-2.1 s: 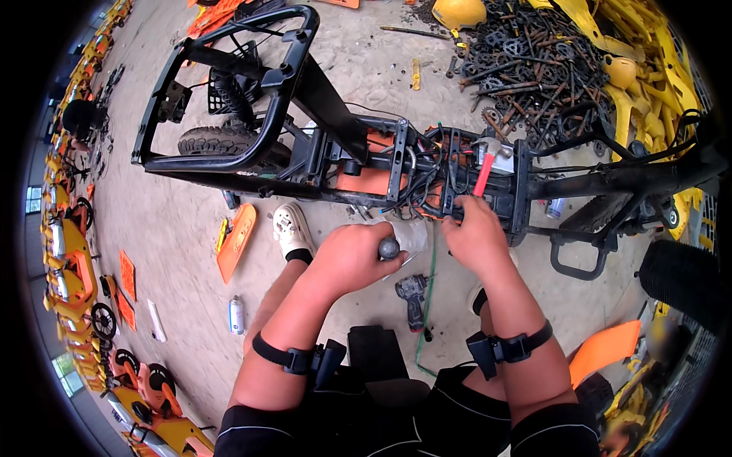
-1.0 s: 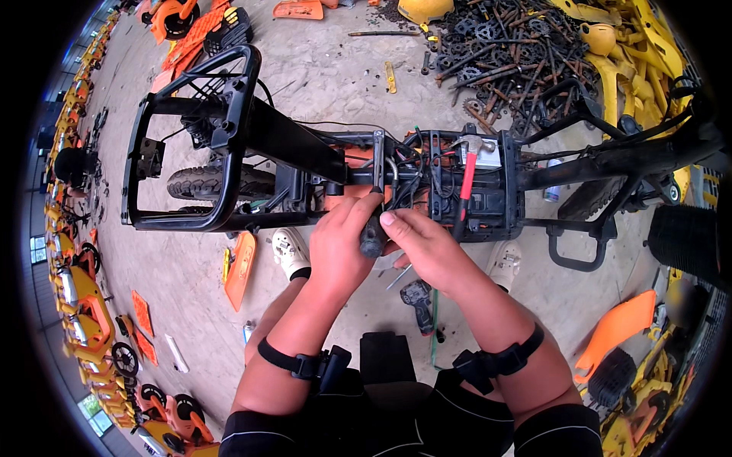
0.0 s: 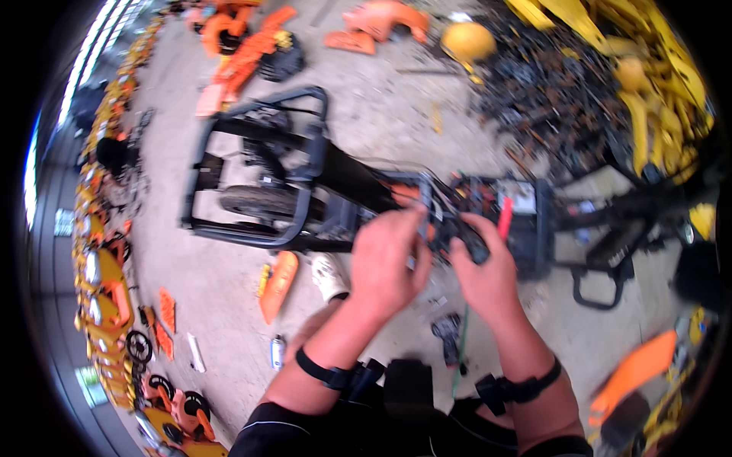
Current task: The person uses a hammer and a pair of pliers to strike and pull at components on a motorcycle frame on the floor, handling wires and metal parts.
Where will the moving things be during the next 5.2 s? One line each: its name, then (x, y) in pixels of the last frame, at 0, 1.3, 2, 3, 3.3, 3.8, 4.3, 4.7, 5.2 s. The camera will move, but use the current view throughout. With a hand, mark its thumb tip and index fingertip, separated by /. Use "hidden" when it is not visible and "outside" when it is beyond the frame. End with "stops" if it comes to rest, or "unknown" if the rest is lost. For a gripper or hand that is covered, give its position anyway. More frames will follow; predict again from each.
long black-handled screwdriver: (455, 224) (447, 220) (443, 192) (478, 238) (475, 230) (462, 220) (421, 192) (475, 227) (475, 234)
left hand: (419, 239)/(420, 204) (323, 199)/(292, 163) (322, 204)/(289, 163) (315, 196)/(286, 162) (314, 196)/(286, 163) (317, 197)/(288, 166) (322, 202)/(294, 162) stops
right hand: (457, 243)/(470, 219) (471, 260)/(474, 253) (480, 253)/(486, 243) (484, 267)/(490, 256) (482, 268)/(490, 249) (485, 261)/(486, 236) (443, 188)/(435, 195) (490, 263)/(505, 250) (483, 260)/(501, 253)

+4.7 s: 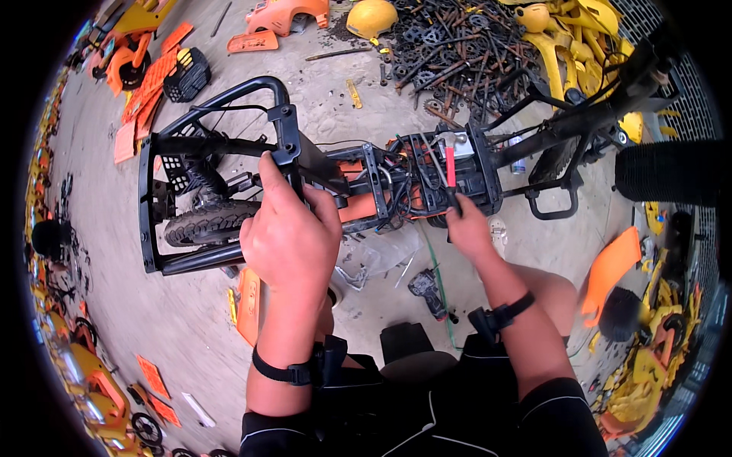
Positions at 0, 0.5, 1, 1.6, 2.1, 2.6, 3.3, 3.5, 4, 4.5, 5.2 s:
red-handled claw hammer: (451, 171) (451, 171) (457, 175) (429, 163) (391, 165) (387, 164) (393, 165) (403, 169) (382, 169) (390, 174) (400, 172)
long black-handled screwdriver: (440, 174) (436, 186) (425, 183) stops
right hand: (451, 208)/(459, 194) (440, 210)/(455, 199) (466, 209)/(459, 218) (427, 206)/(427, 212) (393, 196)/(403, 207) (390, 197)/(403, 206) (398, 197)/(410, 204) (405, 201)/(414, 208) (396, 203)/(408, 201) (405, 205)/(412, 208) (411, 197)/(422, 196)

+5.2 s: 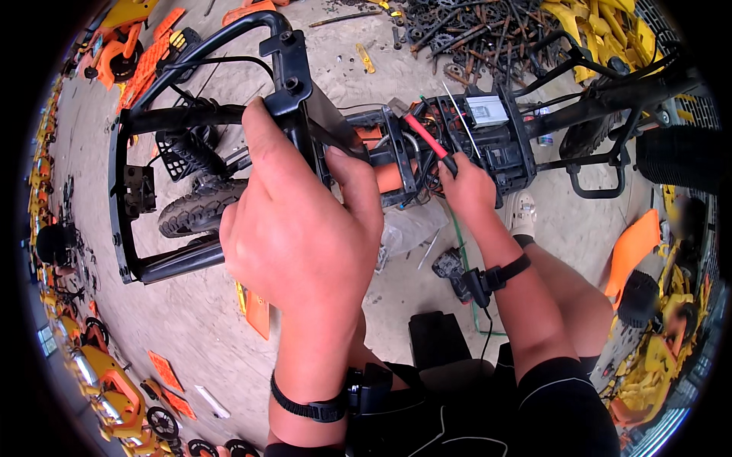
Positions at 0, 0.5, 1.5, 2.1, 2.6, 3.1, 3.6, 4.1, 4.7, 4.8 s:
red-handled claw hammer: (428, 138) (425, 142) (449, 124) (422, 142) (469, 130) (487, 142) (484, 149) (526, 187) (553, 142) (558, 145)
long black-handled screwdriver: (467, 131) (467, 131) (467, 131) (467, 131) (467, 131) (467, 131) (467, 131) (520, 203) (369, 87) (363, 83)
left hand: (326, 153)/(259, 102) (324, 151)/(258, 101) (319, 154)/(257, 103) (318, 153)/(256, 101) (318, 151)/(255, 102) (316, 152)/(253, 104) (314, 152)/(248, 106) (453, 236)/(492, 183) (385, 87)/(375, 72) (377, 75)/(369, 65)
right hand: (441, 168)/(452, 167) (442, 167)/(453, 165) (467, 149)/(480, 144) (445, 161)/(459, 151) (483, 153)/(497, 154) (480, 170)/(505, 165) (482, 190)/(498, 178) (507, 191)/(500, 201) (536, 139)/(533, 153) (541, 135)/(540, 147)

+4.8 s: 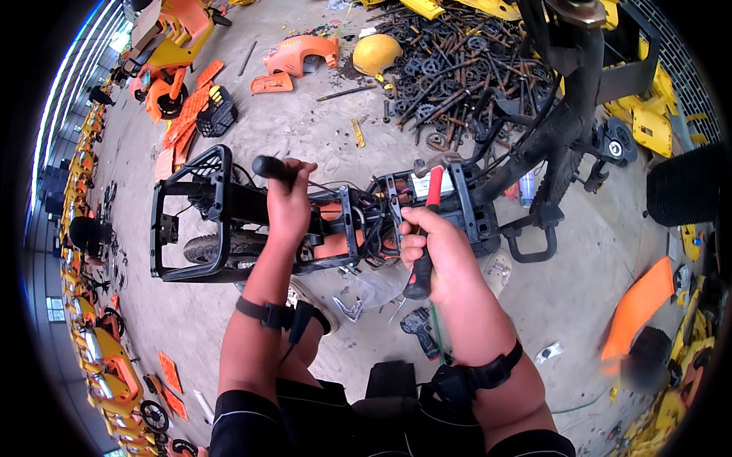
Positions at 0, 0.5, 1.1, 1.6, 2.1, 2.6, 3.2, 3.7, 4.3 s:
red-handled claw hammer: (430, 217) (439, 219) (412, 198) (363, 238) (326, 288) (306, 340) (322, 312) (324, 306) (308, 336)
long black-handled screwdriver: (297, 178) (301, 165) (296, 195) (311, 207) (317, 212) (320, 214) (311, 222) (310, 225) (316, 221)
left hand: (304, 173)/(300, 165) (308, 158)/(305, 154) (309, 187)/(306, 180) (323, 194)/(322, 188) (326, 197)/(327, 193) (330, 199)/(330, 194) (325, 208)/(325, 202) stops
right hand: (405, 211)/(410, 221) (420, 213)/(425, 225) (394, 206)/(393, 217) (355, 272)/(373, 267) (321, 316)/(353, 318) (302, 345)/(334, 342) (325, 339)/(354, 338) (325, 332)/(354, 332) (308, 350)/(334, 343)

